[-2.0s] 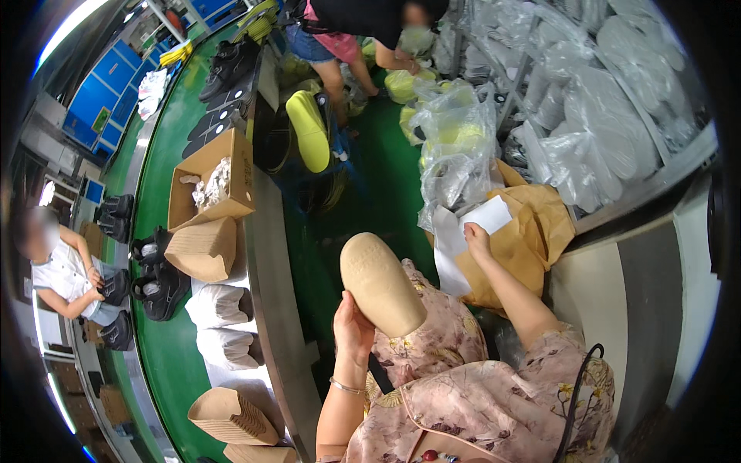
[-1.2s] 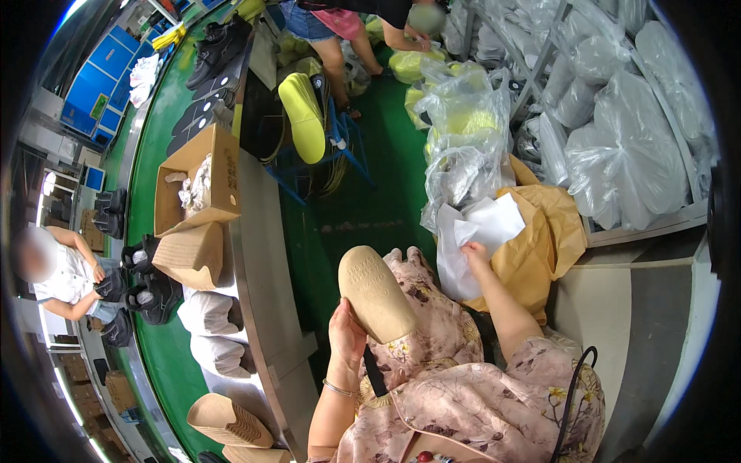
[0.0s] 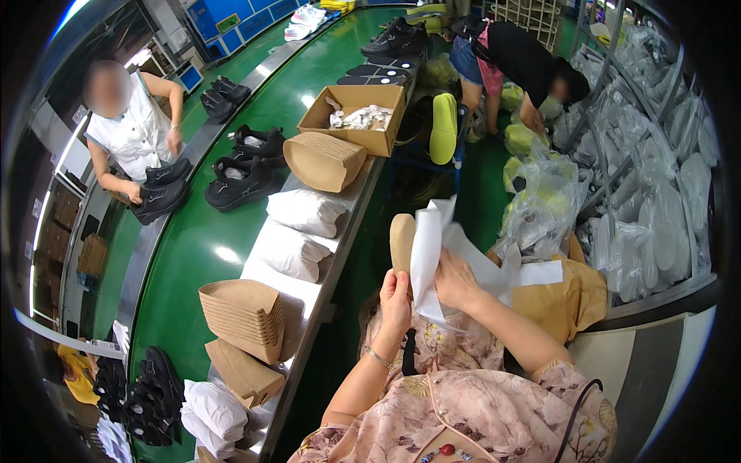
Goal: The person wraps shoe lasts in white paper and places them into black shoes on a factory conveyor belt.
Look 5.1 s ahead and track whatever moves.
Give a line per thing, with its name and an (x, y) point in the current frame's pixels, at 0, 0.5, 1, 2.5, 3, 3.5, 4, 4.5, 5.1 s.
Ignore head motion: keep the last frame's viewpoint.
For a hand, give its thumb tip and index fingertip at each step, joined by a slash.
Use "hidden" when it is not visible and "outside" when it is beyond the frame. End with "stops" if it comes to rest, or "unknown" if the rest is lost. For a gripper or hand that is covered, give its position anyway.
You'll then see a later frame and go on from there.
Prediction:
white wrapping paper sheet: (446, 255) (426, 284) (416, 273) (452, 271) (431, 260) (409, 281) (399, 278) (397, 278) (413, 284)
left hand: (400, 272)/(407, 275) (395, 278)/(401, 278) (407, 287)/(410, 278) (363, 235)/(370, 239) (375, 260)/(384, 245) (360, 264)/(380, 248) (374, 282)/(383, 255) (370, 274)/(379, 254) (382, 281)/(403, 268)
right hand: (433, 274)/(426, 251) (418, 260)/(421, 227) (409, 276)/(414, 227) (414, 284)/(397, 232) (383, 271)/(374, 230) (421, 250)/(425, 259) (419, 260)/(429, 274) (417, 257)/(426, 272) (429, 271)/(414, 253)

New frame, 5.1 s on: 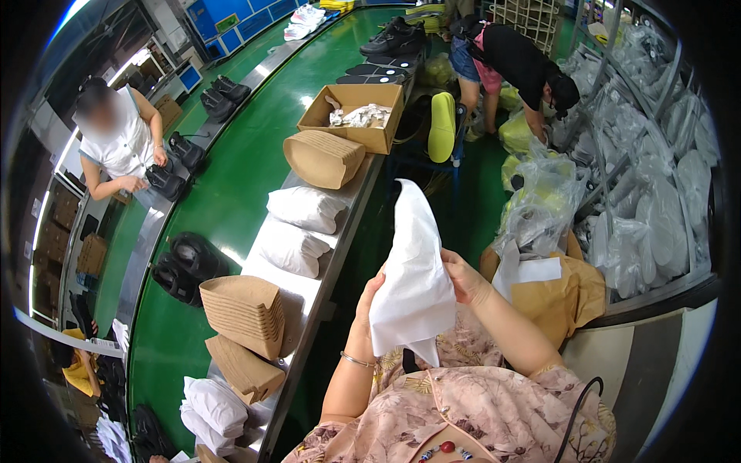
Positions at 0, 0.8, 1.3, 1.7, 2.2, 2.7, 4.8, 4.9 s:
tan cardboard shoe last: hidden hidden (402, 240) (418, 225) (416, 244) hidden hidden hidden
white wrapping paper sheet: (415, 278) (410, 289) (413, 287) (418, 272) (417, 285) (427, 272) (403, 257) (403, 259)
left hand: (383, 275)/(404, 262) (387, 277)/(404, 272) (389, 275)/(400, 275) (409, 289)/(394, 269) (402, 289)/(394, 288) (417, 289)/(418, 273) (370, 254)/(397, 238) (368, 251)/(395, 237)
right hand: (430, 265)/(415, 247) (410, 274)/(401, 261) (411, 280)/(415, 272) (418, 276)/(414, 265) (425, 275)/(421, 267) (439, 258)/(422, 257) (424, 237)/(418, 231) (424, 233)/(425, 223)

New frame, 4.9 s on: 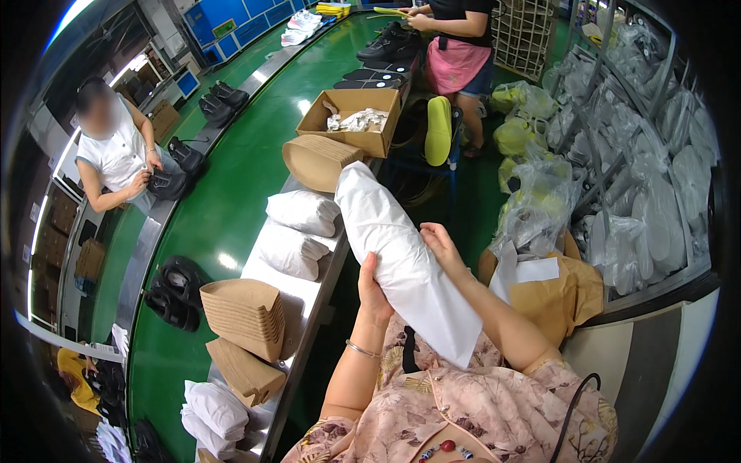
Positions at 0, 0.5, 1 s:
white wrapping paper sheet: (401, 260) (388, 242) (377, 244)
left hand: (366, 253)/(392, 240) (360, 242)/(393, 228) (347, 253)/(382, 229)
right hand: (421, 235)/(421, 225) (428, 268)/(439, 238) (419, 260)/(425, 256)

